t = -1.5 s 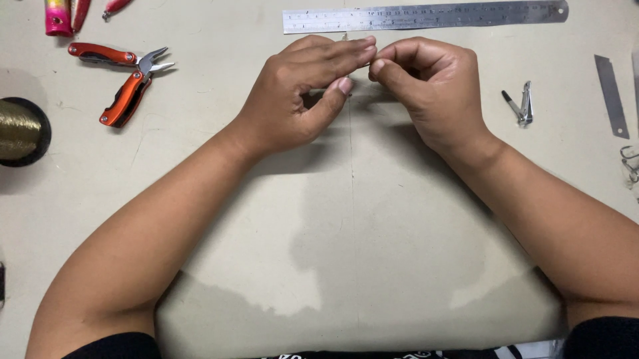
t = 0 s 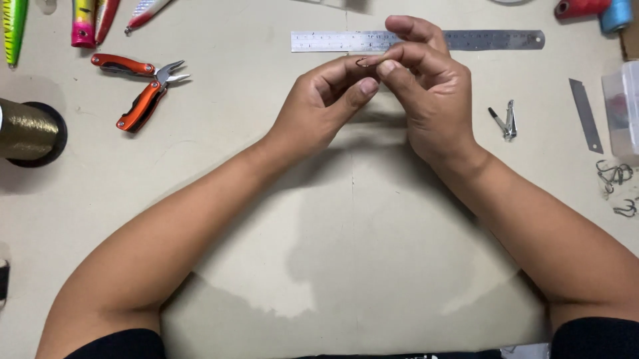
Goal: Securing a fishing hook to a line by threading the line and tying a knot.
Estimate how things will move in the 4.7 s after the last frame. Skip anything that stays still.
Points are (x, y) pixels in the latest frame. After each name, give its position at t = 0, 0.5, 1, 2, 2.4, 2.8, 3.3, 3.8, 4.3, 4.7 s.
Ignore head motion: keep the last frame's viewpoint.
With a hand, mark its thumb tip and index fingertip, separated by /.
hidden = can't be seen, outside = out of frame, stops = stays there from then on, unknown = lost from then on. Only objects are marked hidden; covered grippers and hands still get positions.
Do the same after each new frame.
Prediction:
dark metal fishing hook: (363, 63) (362, 72) (359, 73) (368, 72) (364, 86) (356, 91) (366, 86) (360, 89) (355, 88) (350, 93)
left hand: (372, 85)/(387, 60) (369, 87)/(374, 99) (366, 87)/(364, 95) (359, 80)/(368, 50) (363, 79)/(360, 75) (351, 75)/(351, 76) (365, 85)/(364, 80) (356, 83)/(348, 84) (364, 100)/(355, 85) (363, 101)/(367, 71)
right hand: (384, 64)/(380, 63) (384, 80)/(374, 78) (379, 80)/(372, 80) (385, 71)/(388, 81) (368, 79)/(372, 91) (369, 81)/(375, 94) (369, 81)/(375, 89) (363, 86)/(370, 95) (369, 84)/(373, 91) (367, 90)/(371, 97)

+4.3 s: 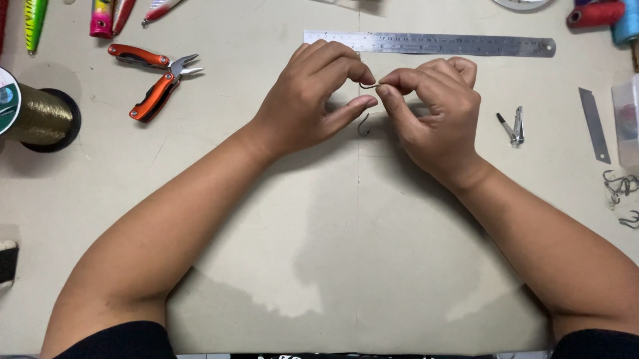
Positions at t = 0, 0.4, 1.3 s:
left hand: (376, 98)/(367, 82) (374, 99)/(380, 69) (360, 87)/(368, 76)
right hand: (381, 82)/(385, 90) (379, 88)/(382, 96) (373, 81)/(371, 77)

